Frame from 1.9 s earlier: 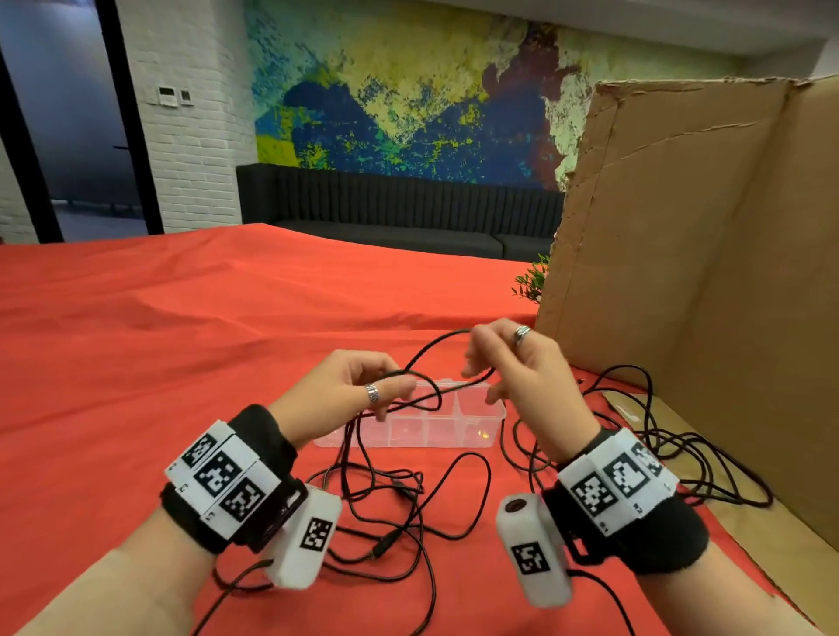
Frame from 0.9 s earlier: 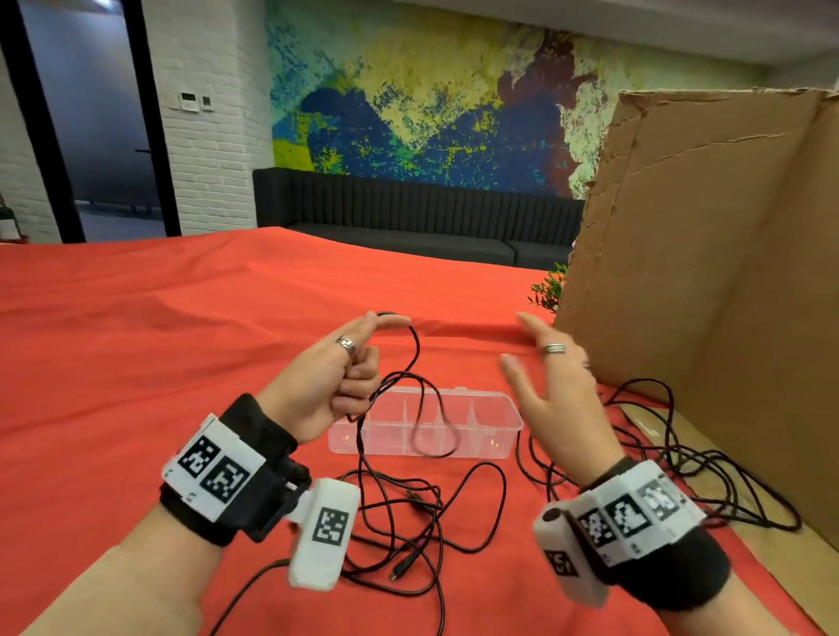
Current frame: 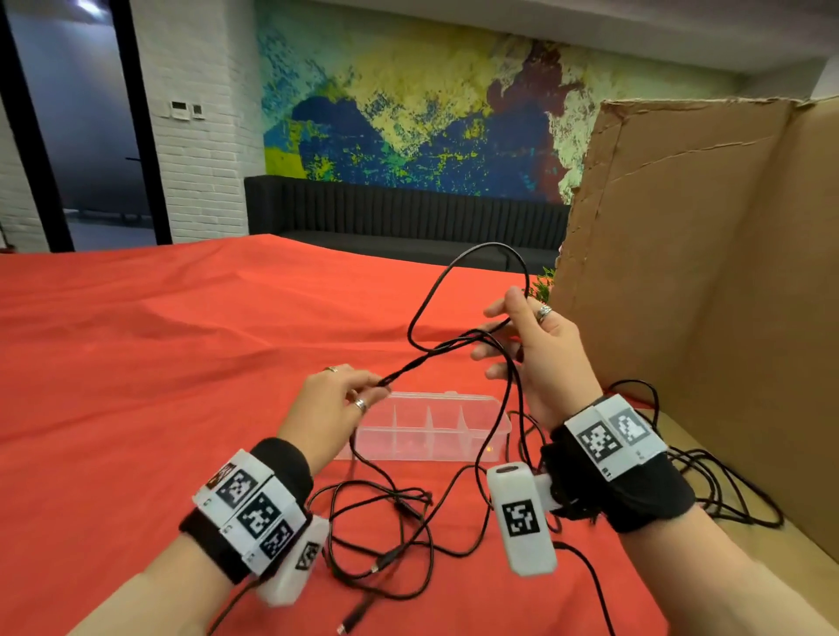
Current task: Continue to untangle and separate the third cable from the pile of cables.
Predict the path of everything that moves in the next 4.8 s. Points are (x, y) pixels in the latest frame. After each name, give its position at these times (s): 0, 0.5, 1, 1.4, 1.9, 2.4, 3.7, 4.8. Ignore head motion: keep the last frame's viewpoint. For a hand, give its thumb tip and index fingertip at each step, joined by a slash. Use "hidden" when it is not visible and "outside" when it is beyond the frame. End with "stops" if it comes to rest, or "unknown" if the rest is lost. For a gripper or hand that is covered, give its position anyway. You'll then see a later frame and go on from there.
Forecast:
black cable: (452, 341) (471, 349) (474, 355) (487, 357) (512, 361) (483, 381) (490, 406) (359, 427)
left hand: (384, 390)/(390, 389) (396, 392)/(423, 403) (400, 376)/(402, 379) (388, 375)/(352, 397) (340, 336)/(273, 354) (469, 442)/(454, 431) (295, 402)/(266, 409) (306, 367)/(288, 391)
right hand: (509, 287)/(490, 312) (544, 302)/(526, 330) (531, 314)/(516, 341) (561, 306)/(550, 340) (636, 320)/(615, 351) (536, 337)/(514, 365) (783, 357)/(747, 366) (398, 412)/(397, 425)

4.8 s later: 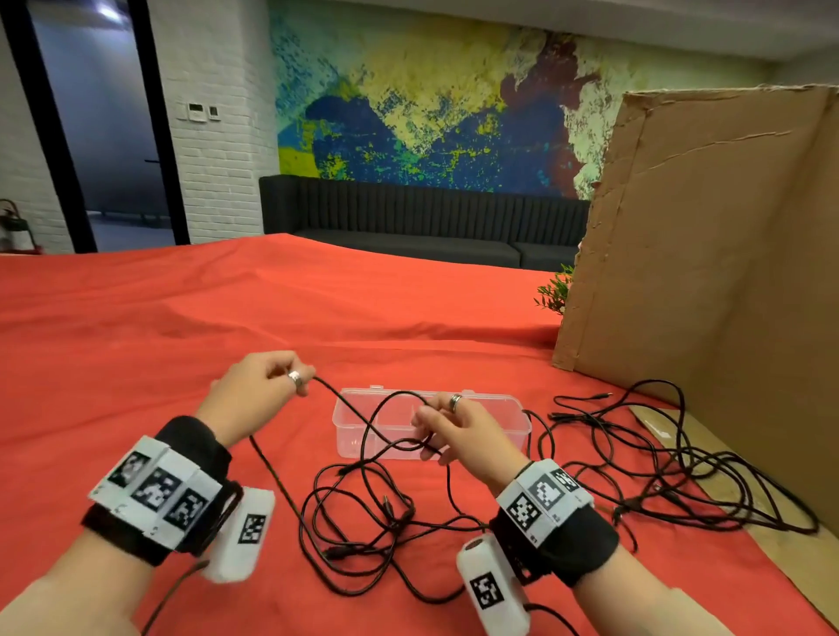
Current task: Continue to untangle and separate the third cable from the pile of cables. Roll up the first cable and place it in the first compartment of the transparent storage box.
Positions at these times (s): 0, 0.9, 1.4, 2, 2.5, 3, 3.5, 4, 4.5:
black cable: (380, 531) (380, 531) (380, 531) (380, 531) (380, 531) (380, 531) (404, 534) (399, 462) (431, 395)
black cable: (380, 426) (367, 426) (420, 414) (528, 359) (503, 396) (595, 375) (562, 473) hidden hidden
left hand: (327, 366)/(310, 390) (298, 303)/(308, 349) (422, 342)/(422, 342) (439, 428)/(444, 443) (449, 388)/(468, 409) (431, 405)/(436, 402) (396, 523)/(389, 518) (364, 367)/(367, 373) (359, 337)/(345, 359)
right hand: (419, 412)/(418, 425) (484, 418)/(475, 412) (389, 429)/(391, 433) (573, 289)/(559, 312) (518, 363)/(515, 364) (635, 337)/(637, 339) (535, 427)/(536, 388) (481, 412)/(494, 432) (517, 437)/(524, 380)

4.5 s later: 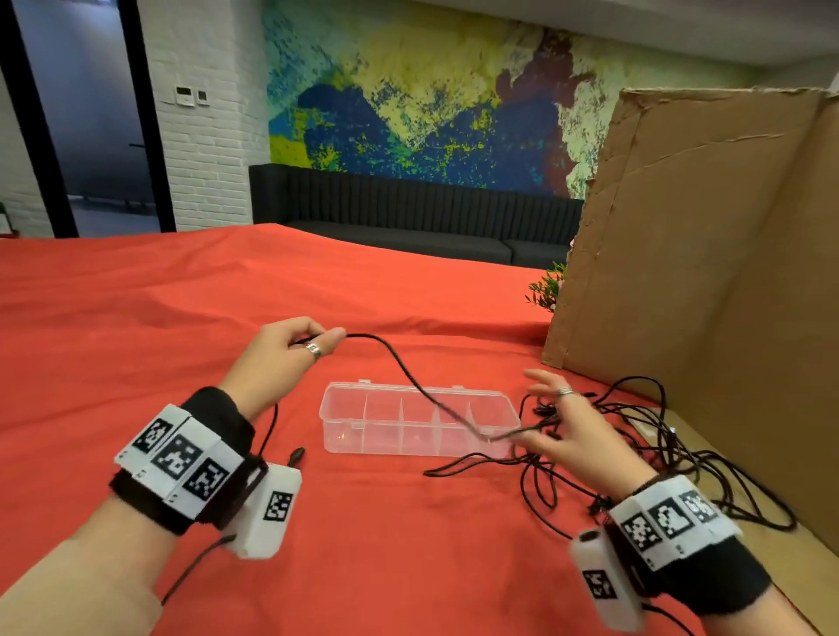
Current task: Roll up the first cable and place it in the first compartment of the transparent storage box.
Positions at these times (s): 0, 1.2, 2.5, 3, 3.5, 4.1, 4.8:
black cable: (419, 391) (437, 397) (446, 364) (457, 401) (429, 379) (407, 378) (436, 378)
left hand: (347, 330)/(332, 352) (345, 317)/(371, 311) (185, 349)/(203, 340) (280, 333)/(304, 335) (426, 336)/(450, 351) (412, 336)/(440, 338) (446, 353)/(464, 350)
right hand: (505, 433)/(514, 376) (507, 429)/(495, 449) (680, 351)/(697, 387) (635, 369)/(620, 351) (443, 362)/(455, 307) (416, 407)/(402, 415) (421, 423)/(411, 433)

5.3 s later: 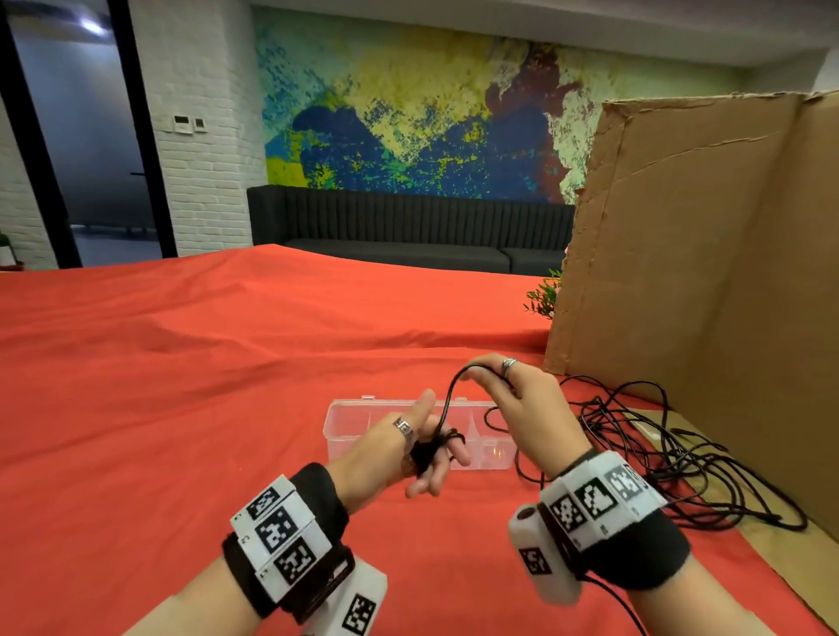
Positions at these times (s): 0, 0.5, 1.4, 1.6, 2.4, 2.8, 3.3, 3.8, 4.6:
black cable: (439, 426) (388, 399) (432, 430) (421, 371) (394, 341) (434, 424) (393, 375) (404, 359) (385, 378)
left hand: (443, 395)/(465, 455) (397, 361)/(408, 363) (459, 399)/(463, 442) (437, 361)/(452, 350) (407, 324)/(421, 310) (461, 423)/(457, 446) (404, 376)/(402, 383) (411, 336)/(435, 334) (399, 363)/(414, 356)
right hand: (467, 368)/(458, 381) (423, 472)/(418, 477) (462, 381)/(464, 383) (425, 423)/(419, 428) (413, 456)/(412, 470) (482, 353)/(485, 356) (431, 436)/(431, 464) (412, 434)/(399, 441) (417, 480)/(416, 499)

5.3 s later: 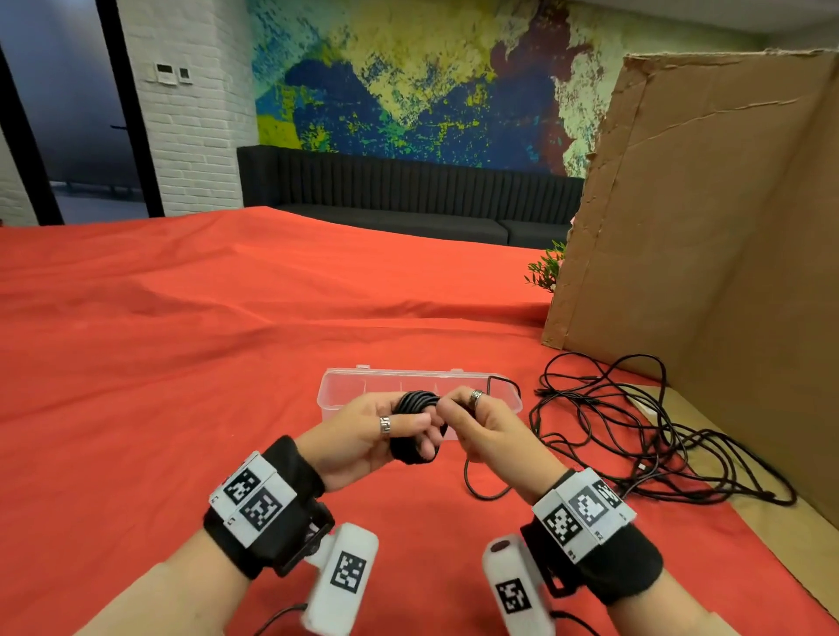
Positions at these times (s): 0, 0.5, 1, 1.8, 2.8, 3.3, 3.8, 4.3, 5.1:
black cable: (416, 426) (399, 429) (401, 435) (392, 424) (390, 423) (393, 426) (407, 423) (391, 413) (391, 415)
left hand: (429, 421)/(440, 422) (411, 417)/(421, 422) (413, 420)/(422, 424) (397, 390)/(407, 409) (385, 389)/(391, 414) (394, 403)/(395, 420) (398, 386)/(407, 417) (381, 382)/(381, 408) (386, 398)/(397, 407)
right hand: (438, 402)/(440, 426) (421, 404)/(422, 425) (419, 415)/(426, 437) (404, 405)/(400, 423) (398, 402)/(405, 424) (413, 407)/(412, 415) (418, 389)/(405, 398) (393, 405)/(388, 388) (390, 416)/(388, 378)

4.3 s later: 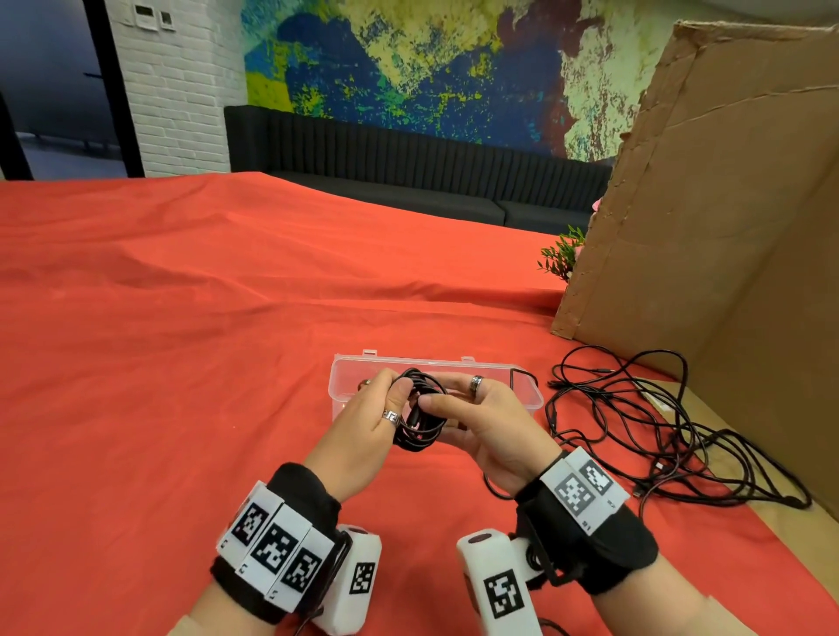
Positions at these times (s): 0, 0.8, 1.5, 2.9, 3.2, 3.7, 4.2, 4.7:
black cable: (417, 410) (416, 413) (411, 407) (394, 428) (396, 426) (387, 427) (382, 426) (378, 353)
left hand: (408, 377)/(406, 406) (412, 395)/(421, 403) (406, 396)/(394, 393) (444, 438)/(442, 410) (436, 429)/(446, 391) (446, 425)/(446, 381) (406, 438)/(441, 387) (330, 365)/(343, 357)
right hand: (419, 402)/(411, 383) (417, 415)/(413, 372) (417, 385)/(403, 374) (391, 395)/(366, 391) (389, 389)/(366, 388) (390, 393)/(382, 397) (380, 407)/(371, 404) (385, 323)/(385, 326)

